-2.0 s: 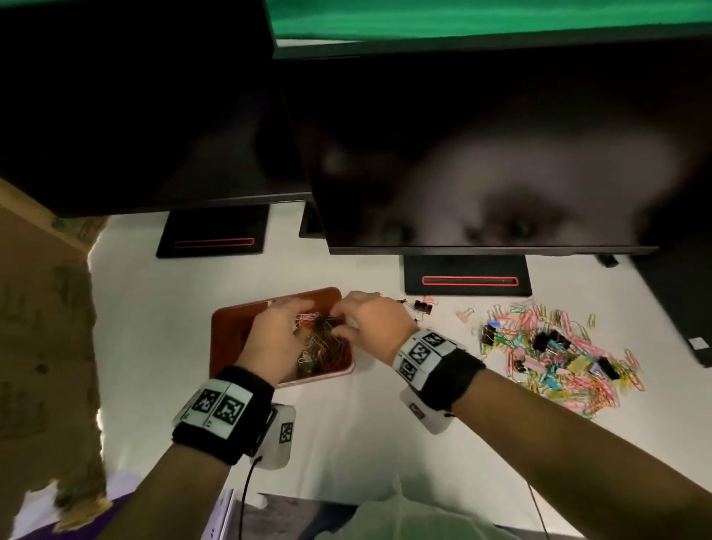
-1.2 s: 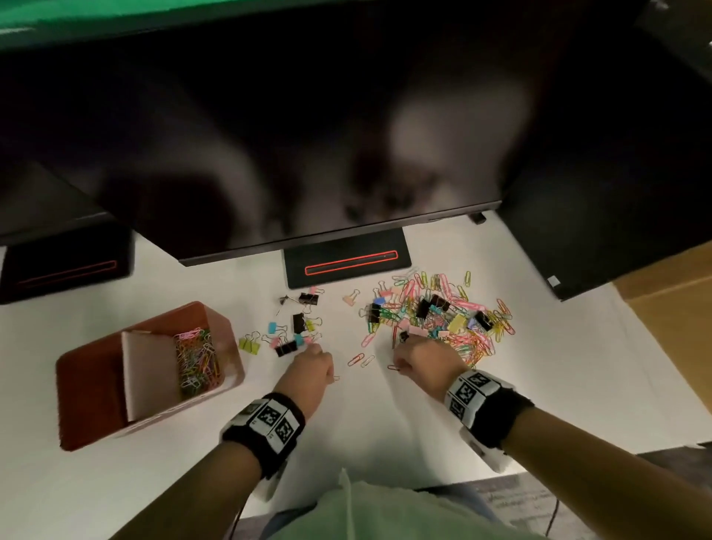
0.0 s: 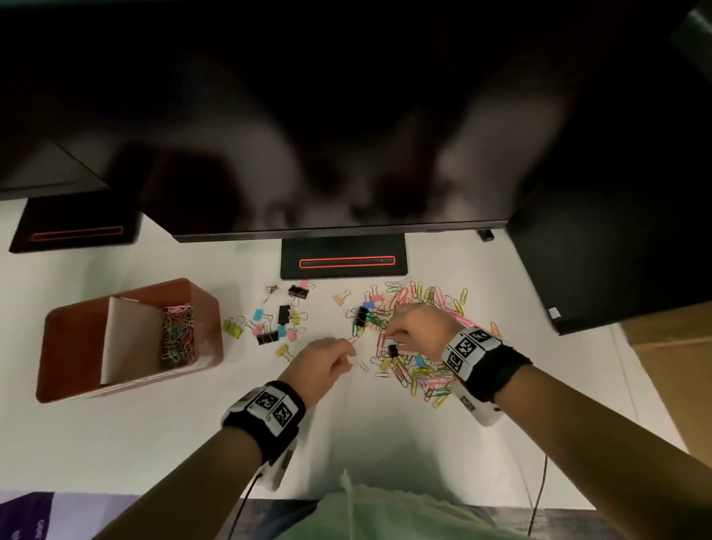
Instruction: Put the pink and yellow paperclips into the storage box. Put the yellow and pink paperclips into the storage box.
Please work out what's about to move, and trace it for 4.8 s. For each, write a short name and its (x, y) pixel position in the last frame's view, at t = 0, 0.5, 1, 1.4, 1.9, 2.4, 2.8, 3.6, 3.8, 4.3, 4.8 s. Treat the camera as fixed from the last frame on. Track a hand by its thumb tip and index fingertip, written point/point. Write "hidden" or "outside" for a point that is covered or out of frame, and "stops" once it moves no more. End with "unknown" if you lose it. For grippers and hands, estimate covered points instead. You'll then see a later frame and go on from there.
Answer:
pink paperclip: (353, 344) (353, 341) (349, 333) (348, 323) hidden hidden hidden hidden hidden hidden hidden
small bunch of colored paperclips: (386, 335) (374, 325) (383, 314) (365, 314) (361, 325) (316, 310) (141, 314) hidden hidden hidden hidden
yellow paperclip: hidden hidden hidden hidden hidden hidden hidden (342, 329) (343, 328) (359, 326) (341, 319)
left hand: (347, 361)/(353, 354) (353, 361)/(355, 365) (356, 337)/(352, 324) (344, 323)/(347, 320) (325, 327)/(331, 327) (255, 317)/(257, 316) (144, 330)/(154, 326) (335, 327)/(332, 314) (344, 323)/(335, 314) (355, 326)/(361, 321) (352, 324)/(354, 326)
right hand: (394, 334)/(384, 334) (380, 341)/(378, 340) (388, 320)/(387, 319) (376, 318)/(371, 310) (373, 323)/(369, 324) (327, 309)/(326, 311) (149, 321)/(155, 302) (411, 290)/(398, 280) (408, 300)/(388, 283) (402, 309)/(397, 304) (401, 311)/(396, 307)

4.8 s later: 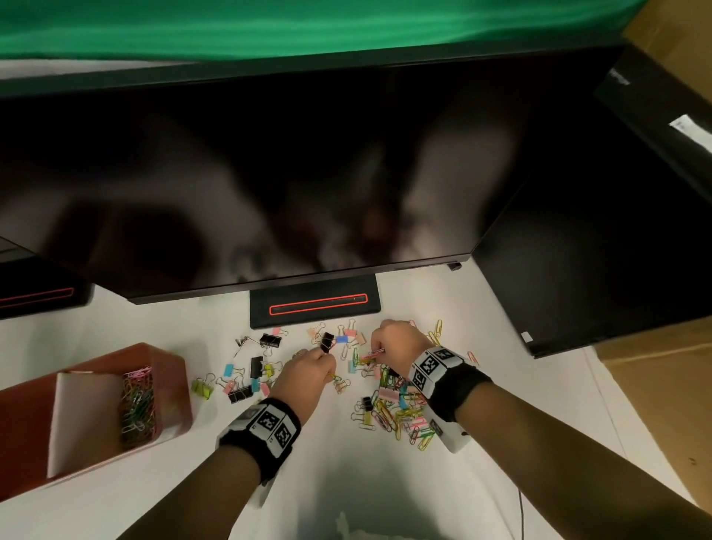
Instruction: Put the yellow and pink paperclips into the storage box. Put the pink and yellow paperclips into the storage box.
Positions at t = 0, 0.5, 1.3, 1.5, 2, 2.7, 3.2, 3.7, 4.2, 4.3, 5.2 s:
yellow paperclip: (316, 367) (295, 363) (297, 397) (289, 393) (96, 392) hidden hidden hidden hidden hidden hidden
bunch of pink paperclips: (375, 354) (369, 356) (367, 348) (343, 354) (108, 381) hidden hidden hidden hidden hidden hidden
pink and yellow paperclip bunch: hidden hidden hidden hidden hidden hidden hidden (388, 346) (386, 343) (387, 339) (366, 369)
left hand: (328, 370)/(331, 372) (299, 365)/(300, 354) (290, 396)/(294, 395) (286, 391)/(289, 391) (96, 396)/(97, 398) (327, 366)/(334, 347) (381, 366)/(378, 347) (347, 364)/(358, 349) (361, 366)/(363, 365) (358, 369)/(360, 370) (330, 366)/(331, 370)
right hand: (378, 351)/(372, 346) (378, 353)/(370, 348) (365, 351)/(363, 345) (341, 359)/(339, 350) (107, 393)/(118, 375) (385, 334)/(389, 320) (414, 331)/(422, 314) (397, 349)/(384, 340) (395, 341)/(386, 340) (394, 338)/(387, 336) (374, 363)/(367, 366)

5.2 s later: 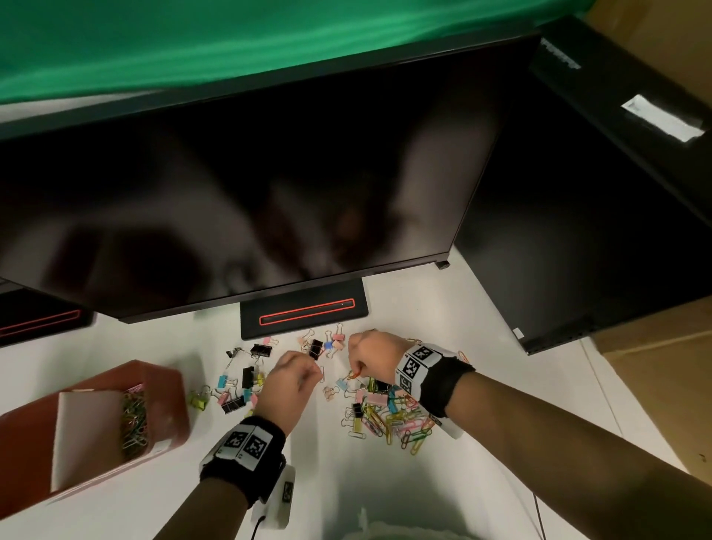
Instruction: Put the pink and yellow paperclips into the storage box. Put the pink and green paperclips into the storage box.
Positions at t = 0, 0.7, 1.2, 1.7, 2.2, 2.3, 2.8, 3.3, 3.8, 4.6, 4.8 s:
pink and yellow paperclip bunch: (354, 374) (387, 331) (395, 347) (391, 346) (370, 348) (369, 349) (364, 352) (121, 391) hidden hidden hidden
yellow paperclip: hidden (375, 342) (375, 342) (375, 342) (312, 374) (314, 374) (310, 372) (105, 406) hidden hidden hidden
black binder clip: (315, 349) (315, 349) (315, 349) (315, 349) (315, 349) (315, 349) (315, 349) (315, 349) (315, 349) (313, 351) (298, 348)
left hand: (317, 373)/(318, 377) (310, 368)/(306, 363) (328, 372)/(321, 371) (308, 367)/(305, 368) (305, 373)/(304, 373) (305, 373)/(305, 373) (302, 374)/(302, 377) (100, 412)/(95, 418) (103, 409)/(115, 392) (310, 359)/(317, 342) (296, 358)/(297, 337)
right hand: (361, 368)/(355, 371) (393, 327)/(389, 326) (409, 341)/(399, 341) (401, 339)/(394, 341) (382, 338)/(372, 341) (383, 337)/(371, 340) (372, 346)/(365, 346) (131, 386)/(123, 387) (124, 389)/(131, 377) (343, 350)/(335, 346) (348, 336)/(348, 336)

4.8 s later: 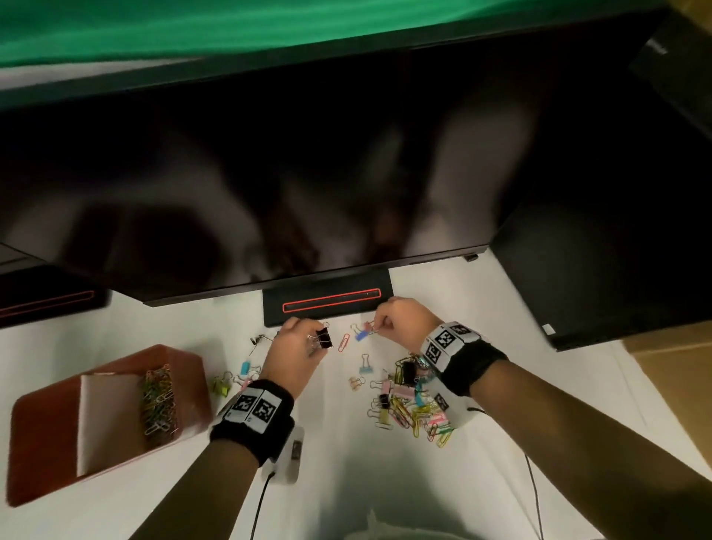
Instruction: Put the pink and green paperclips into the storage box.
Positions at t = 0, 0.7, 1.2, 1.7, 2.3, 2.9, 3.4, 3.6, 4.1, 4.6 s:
black binder clip: (324, 337) (318, 353) (314, 364) stops
green and yellow paperclips: hidden hidden hidden hidden (377, 359) (386, 358) (347, 332) (283, 330) (121, 394) hidden
pink and yellow paperclips: hidden (413, 352) (416, 343) (418, 348) hidden hidden (416, 341) (358, 335) (129, 388) hidden
left hand: (323, 347)/(323, 326) (350, 339)/(349, 342) (375, 361)/(389, 358) (396, 372)/(402, 356) (380, 365)/(386, 346) (384, 355)/(385, 352) (347, 340)/(347, 338) (284, 341)/(279, 344) (121, 400)/(131, 415) (289, 370)/(298, 357)
right hand: (376, 326)/(375, 326) (422, 347)/(410, 349) (422, 337)/(414, 337) (426, 350)/(410, 342) (433, 345)/(426, 343) (425, 352)/(419, 351) (425, 338)/(421, 338) (367, 332)/(365, 333) (124, 400)/(131, 379) (338, 333)/(326, 329)

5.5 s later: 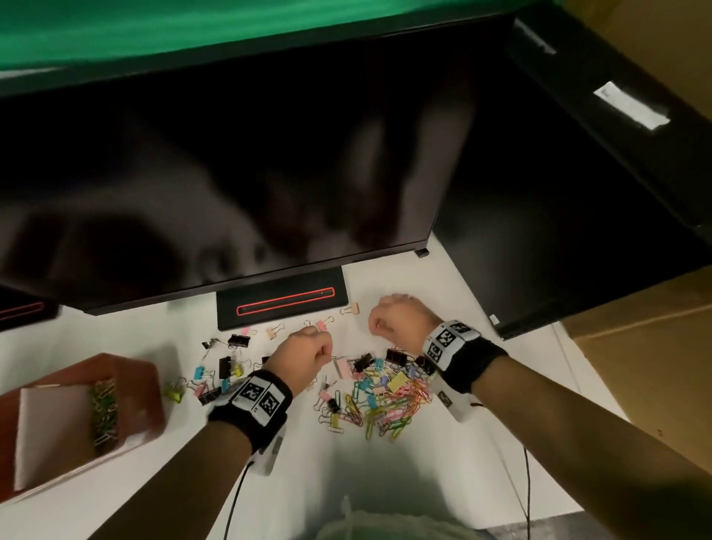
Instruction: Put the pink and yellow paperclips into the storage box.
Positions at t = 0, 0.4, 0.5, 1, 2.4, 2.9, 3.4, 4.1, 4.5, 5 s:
green paperclip: hidden hidden hidden (362, 382) (341, 356) (317, 363) (264, 371) (50, 403) hidden hidden
pink paperclip: hidden (416, 343) (416, 343) (405, 348) (392, 343) (397, 349) (386, 319) (52, 388) hidden hidden
black binder clip: (396, 357) (396, 357) (396, 357) (396, 357) (379, 344) (385, 348) (386, 311) (352, 296) stops
black binder clip: (363, 362) (363, 362) (363, 362) (363, 362) (363, 362) (363, 362) (363, 362) (363, 362) (363, 362) (357, 335)
left hand: (325, 354)/(325, 356) (360, 371)/(358, 375) (354, 359)/(352, 365) (357, 379)/(368, 368) (332, 357)/(332, 355) (316, 368)/(313, 365) (266, 377)/(263, 374) (56, 410)/(52, 403) (85, 395)/(100, 379) (316, 361)/(324, 331)
right hand: (376, 327)/(372, 333) (439, 345)/(432, 327) (442, 352)/(435, 332) (412, 349)/(409, 342) (400, 349)/(393, 341) (403, 345)/(399, 344) (391, 319)/(395, 318) (65, 401)/(68, 386) (122, 377)/(128, 366) (367, 348)/(357, 328)

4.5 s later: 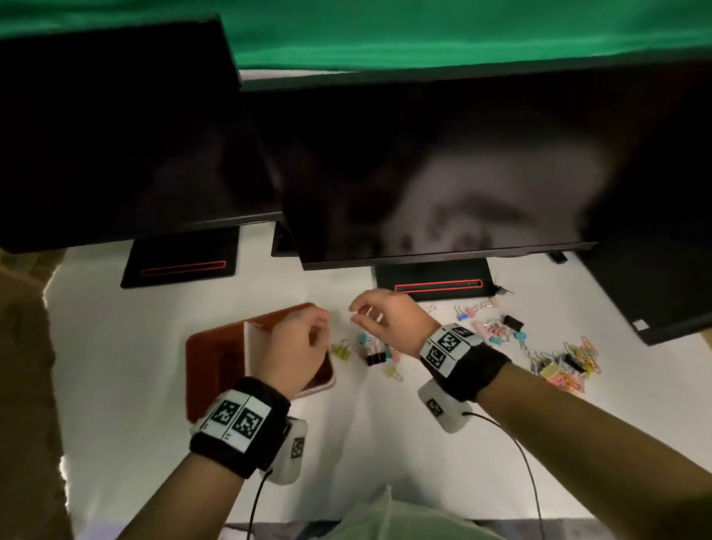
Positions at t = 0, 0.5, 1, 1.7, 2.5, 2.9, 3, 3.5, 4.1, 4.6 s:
black binder clip: (513, 323) (517, 321) (536, 313) (563, 306) stops
pink binder clip: (481, 331) (478, 330) (456, 320) (452, 316) (448, 311) stops
left hand: (324, 328)/(334, 316) (490, 336)/(493, 312) (477, 322)/(479, 305) (492, 324)/(488, 318) (506, 343)/(509, 338) (479, 331)/(486, 318) (474, 328)/(480, 320) (476, 380)/(482, 367) (476, 383)/(478, 354) (495, 401)/(496, 391)
right hand: (353, 317)/(350, 311) (528, 333)/(513, 315) (534, 319)/(529, 309) (553, 344)/(544, 344) (550, 337)/(536, 339) (520, 329)/(501, 325) (521, 326)/(508, 330) (523, 325)/(509, 314) (515, 330)/(507, 332) (524, 331)/(513, 328)

